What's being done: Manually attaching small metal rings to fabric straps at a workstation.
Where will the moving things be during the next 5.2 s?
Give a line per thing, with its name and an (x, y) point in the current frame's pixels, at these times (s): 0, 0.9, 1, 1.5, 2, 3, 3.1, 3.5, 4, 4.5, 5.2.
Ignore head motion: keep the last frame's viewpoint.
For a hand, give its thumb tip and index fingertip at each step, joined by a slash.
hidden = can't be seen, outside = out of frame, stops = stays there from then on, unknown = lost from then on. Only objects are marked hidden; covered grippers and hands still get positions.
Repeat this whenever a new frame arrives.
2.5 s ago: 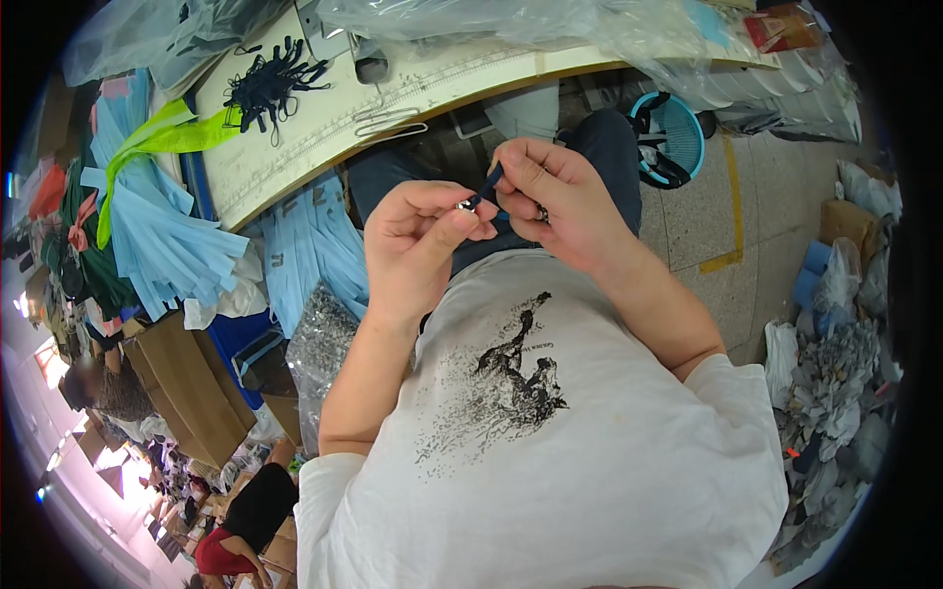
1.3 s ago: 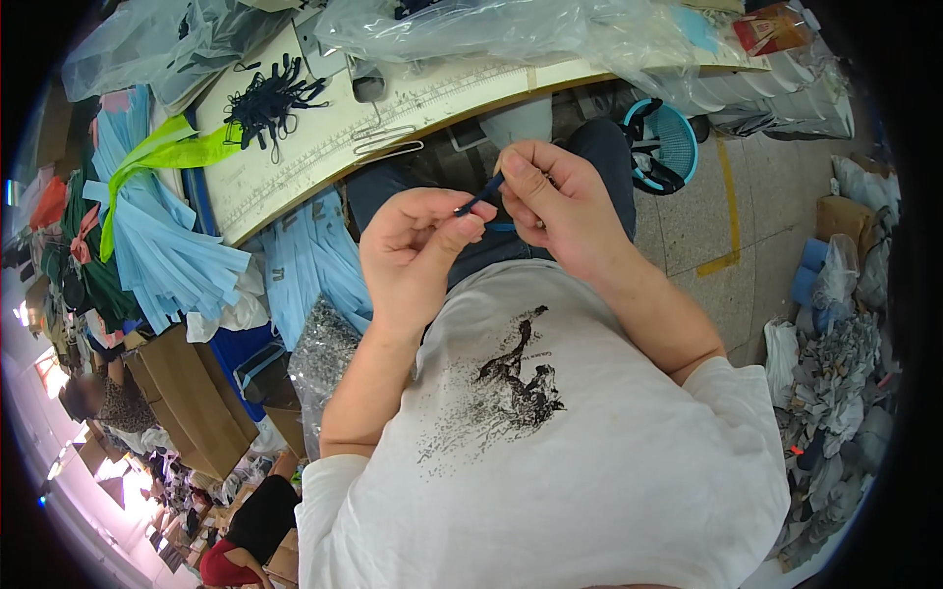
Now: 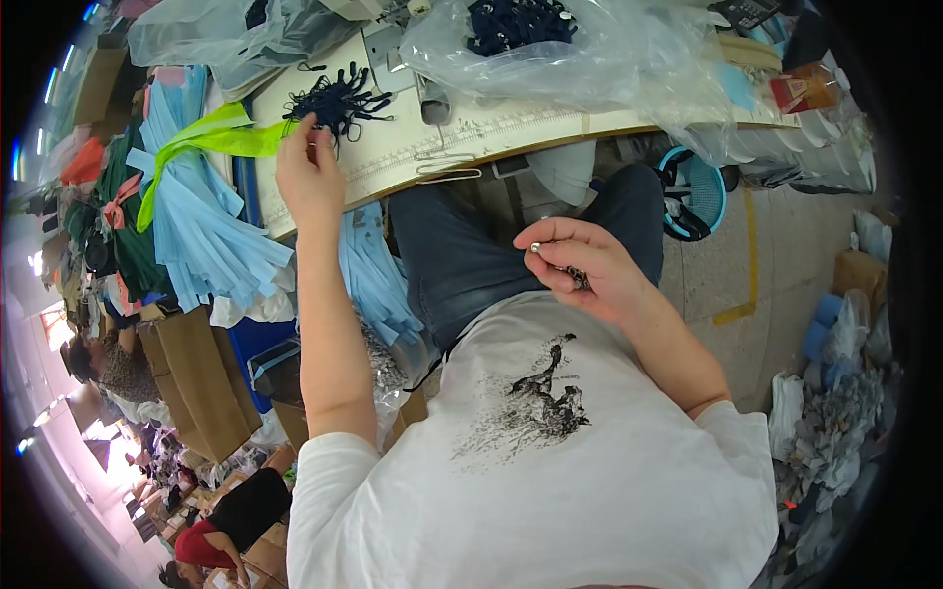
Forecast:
navy fabric loop strap: hidden (400, 195) (444, 206) (500, 241) (524, 243) (524, 237) (523, 238) (517, 254) (524, 248) (530, 242) (519, 238)
small metal slider: (535, 247) (551, 239) (548, 241) (551, 230) (545, 229) (531, 240) (530, 240) (533, 242) (514, 251) (513, 247) (502, 243)
handful of metal sliders: (578, 277) (585, 269) (583, 272) (589, 266) (584, 232) (578, 242) (578, 242) (580, 236) (574, 225) stops
left hand: (323, 134)/(318, 121) (406, 200)/(408, 178) (438, 213)/(430, 182) (490, 245)/(496, 222) (511, 257)/(514, 240) (516, 255)/(511, 240) (515, 256)/(511, 238) (527, 259)/(523, 233) (519, 265)/(516, 242) (526, 259)/(523, 233) (519, 255)/(514, 237)
right hand: (546, 247)/(524, 248) (569, 221)/(539, 232) (564, 223)/(534, 231) (571, 215)/(552, 226) (562, 230)/(547, 220) (541, 252)/(536, 234) (540, 254)/(536, 235) (551, 240)/(536, 233) (553, 222)/(542, 222) (553, 231)/(540, 225) (536, 237)/(530, 231)

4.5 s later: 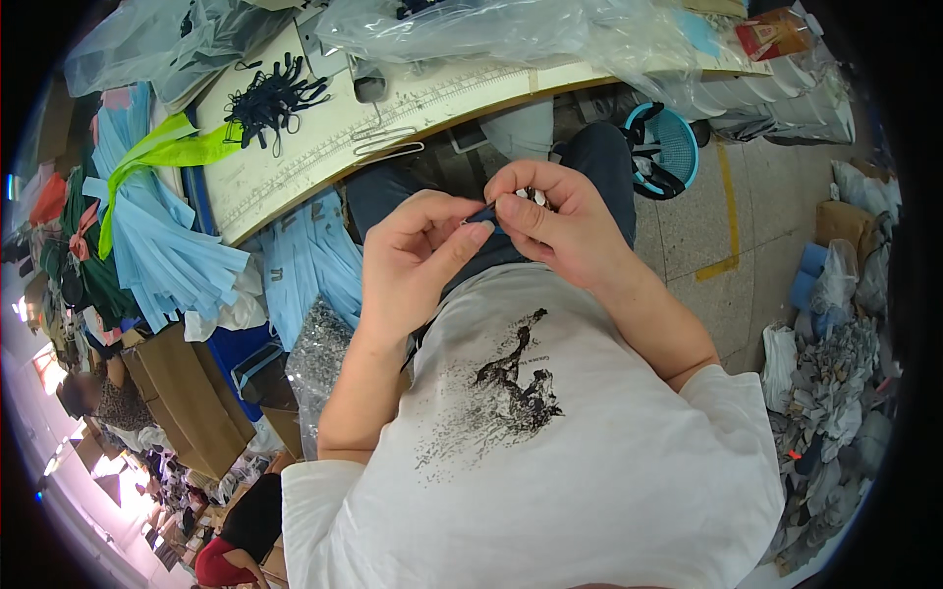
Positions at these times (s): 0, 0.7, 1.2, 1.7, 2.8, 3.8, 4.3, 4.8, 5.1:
navy fabric loop strap: (482, 215) (470, 212) (478, 211) (485, 202) (483, 194) hidden hidden hidden hidden
handful of metal sliders: (532, 196) (529, 199) (524, 205) (547, 226) (541, 222) (537, 219) (529, 222) (533, 229) (543, 236)
left hand: (481, 233)/(473, 206) (472, 230)/(465, 212) (473, 231)/(463, 212) (472, 229)/(468, 205) (478, 227)/(467, 201) outside (303, 127)/(291, 127) (288, 118)/(279, 119) (274, 106)/(267, 106)
right hand: (505, 200)/(491, 195) (488, 209)/(482, 203) (484, 215)/(479, 206) (511, 184)/(496, 185) (511, 167)/(499, 173) (527, 177)/(513, 193) (512, 168)/(507, 208) (518, 167)/(519, 215) (518, 179)/(497, 207)

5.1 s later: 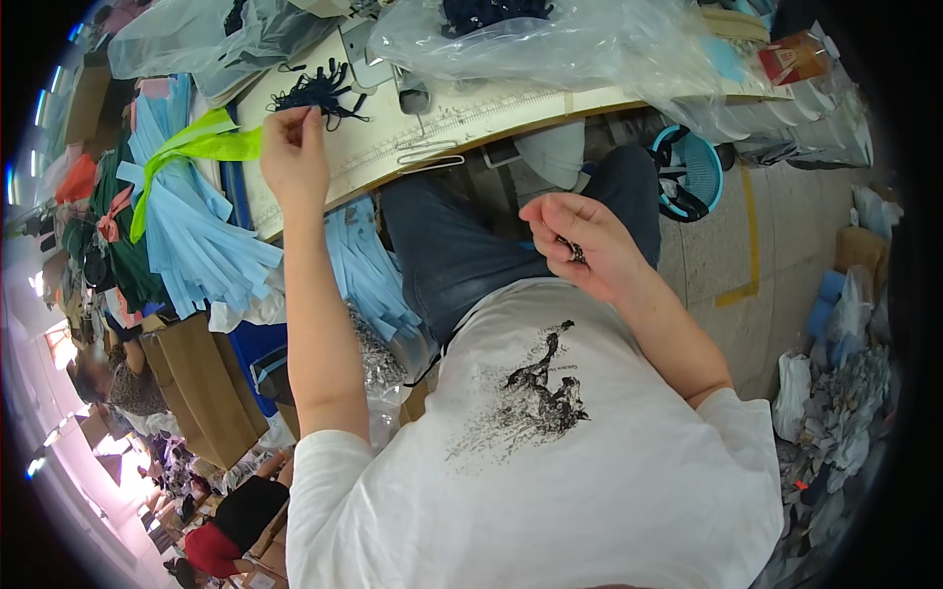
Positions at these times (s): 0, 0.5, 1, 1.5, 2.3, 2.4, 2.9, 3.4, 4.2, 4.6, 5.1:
navy fabric loop strap: hidden (337, 122) (515, 221) (528, 204) (524, 209) (524, 209) (524, 218) (523, 224) (522, 213) (520, 211) (534, 208)
small metal slider: hidden (551, 205) (544, 201) (538, 202) (527, 211) (527, 210) (532, 211) (513, 226) hidden hidden (516, 222)
handful of metal sliders: (573, 252) (579, 238) (581, 243) (577, 246) (583, 211) (580, 210) (575, 241) (577, 230) (581, 212) (576, 210) (591, 201)
left hand: (318, 110)/(311, 110) (335, 138)/(337, 114) (510, 228)/(509, 213) (517, 219)/(515, 202) (510, 225)/(513, 213) (509, 220)/(512, 211) (523, 234)/(525, 200) (522, 237)/(510, 215) (519, 233)/(516, 210) (514, 229)/(511, 211) (518, 236)/(517, 206)
right hand: (552, 196)/(531, 222) (564, 193)/(532, 200) (563, 194)/(542, 198) (563, 194)/(548, 197) (540, 207)/(527, 207) (538, 206)/(524, 207) (546, 195)/(531, 209) (552, 182)/(539, 199) (542, 216)/(537, 213) (539, 214)/(533, 210) (556, 200)/(541, 201)

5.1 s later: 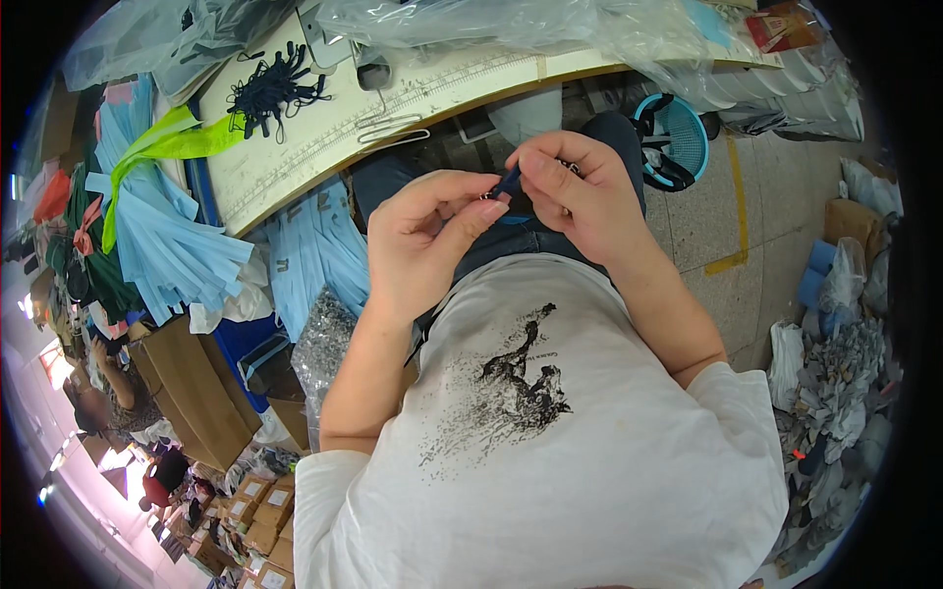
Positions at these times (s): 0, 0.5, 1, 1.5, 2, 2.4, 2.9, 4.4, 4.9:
navy fabric loop strap: hidden hidden hidden hidden hidden hidden hidden (239, 150) (458, 175)
handful of metal sliders: (569, 169) (565, 176) (572, 167) (584, 159) (586, 158) (571, 164) (583, 160) (556, 219) (581, 225)
left hand: (491, 211)/(489, 179) (504, 199)/(491, 166) (498, 209)/(490, 181) (498, 215)/(486, 158) (487, 198)/(481, 167) (484, 219)/(484, 190) (475, 211)/(473, 169) (244, 153)/(246, 159) (423, 186)/(435, 171)
right hand: (530, 170)/(514, 172) (520, 170)/(505, 171) (532, 148)/(515, 159) (548, 140)/(527, 146) (541, 142)/(523, 148) (530, 142)/(513, 156) (538, 148)/(521, 152) (527, 173)/(505, 189) (547, 178)/(513, 174)

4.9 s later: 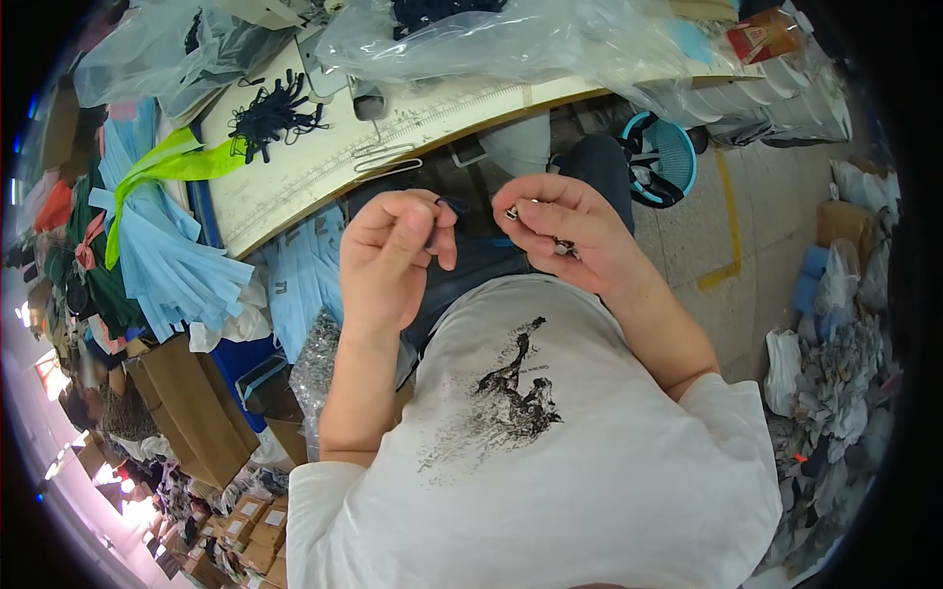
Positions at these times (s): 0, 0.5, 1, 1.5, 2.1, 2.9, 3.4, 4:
navy fabric loop strap: (448, 203) (491, 218) (480, 220) (487, 221) (486, 213) (481, 225) (492, 219) (487, 219)
small metal slider: (513, 212) (509, 214) (502, 214) (499, 216) (494, 216) (479, 227) hidden hidden
handful of metal sliders: (564, 247) (556, 241) (548, 205) (546, 206) (548, 207) (548, 189) (549, 200) (545, 204)
left hand: (415, 214)/(426, 199) (474, 239)/(464, 205) (473, 236)/(471, 215) (476, 239)/(470, 221) (479, 231)/(472, 215) (476, 237)/(470, 220) (495, 247)/(485, 217) (483, 238)/(479, 218)
right hand: (531, 203)/(500, 201) (526, 212)/(502, 204) (519, 210)/(496, 204) (517, 210)/(494, 204) (512, 212)/(487, 204) (515, 191)/(501, 174) (517, 203)/(501, 188) (504, 214)/(499, 196)

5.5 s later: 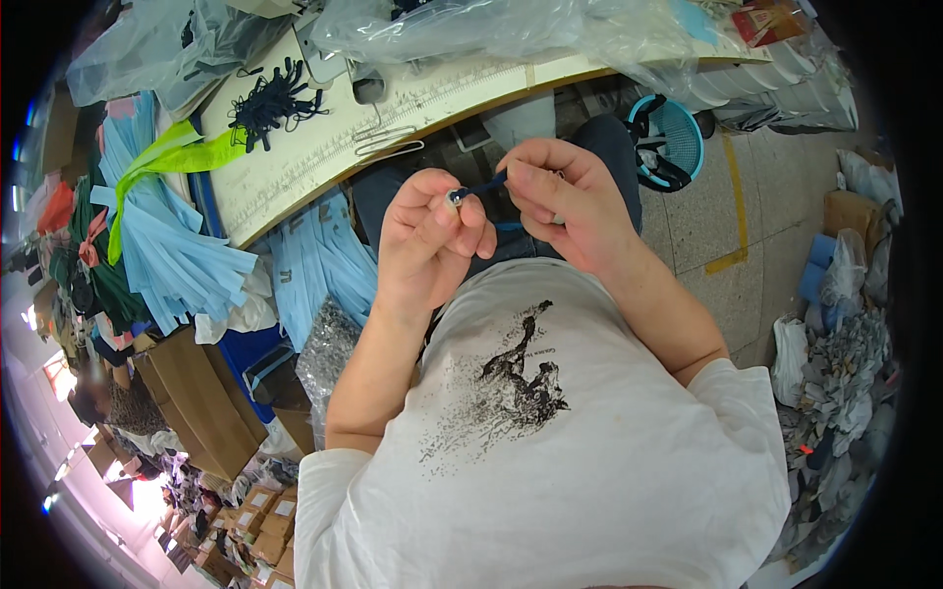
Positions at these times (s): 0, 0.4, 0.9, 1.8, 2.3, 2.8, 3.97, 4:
navy fabric loop strap: (485, 184) (491, 180) (442, 124) hidden hidden hidden hidden hidden
navy fabric loop strap: hidden hidden hidden hidden (316, 93) (263, 69) (484, 190) (484, 191)
small metal slider: (455, 196) (465, 196) (405, 105) hidden hidden hidden hidden hidden
handful of metal sliders: (558, 215) (563, 170) (553, 197) (531, 221) (546, 230) (549, 229) stops
left hand: (439, 211)/(450, 176) (465, 211)/(466, 175) (420, 109)/(402, 65) (326, 109)/(312, 103) (333, 84)/(325, 80) (259, 72)/(258, 63) (487, 219)/(480, 188) (487, 218)/(481, 188)
right hand: (522, 173)/(503, 169) (524, 169)/(508, 164) (533, 152)/(514, 159) (513, 176)/(501, 210) (512, 186)/(490, 199) (516, 184)/(494, 197) (525, 175)/(497, 183) (525, 173)/(497, 183)

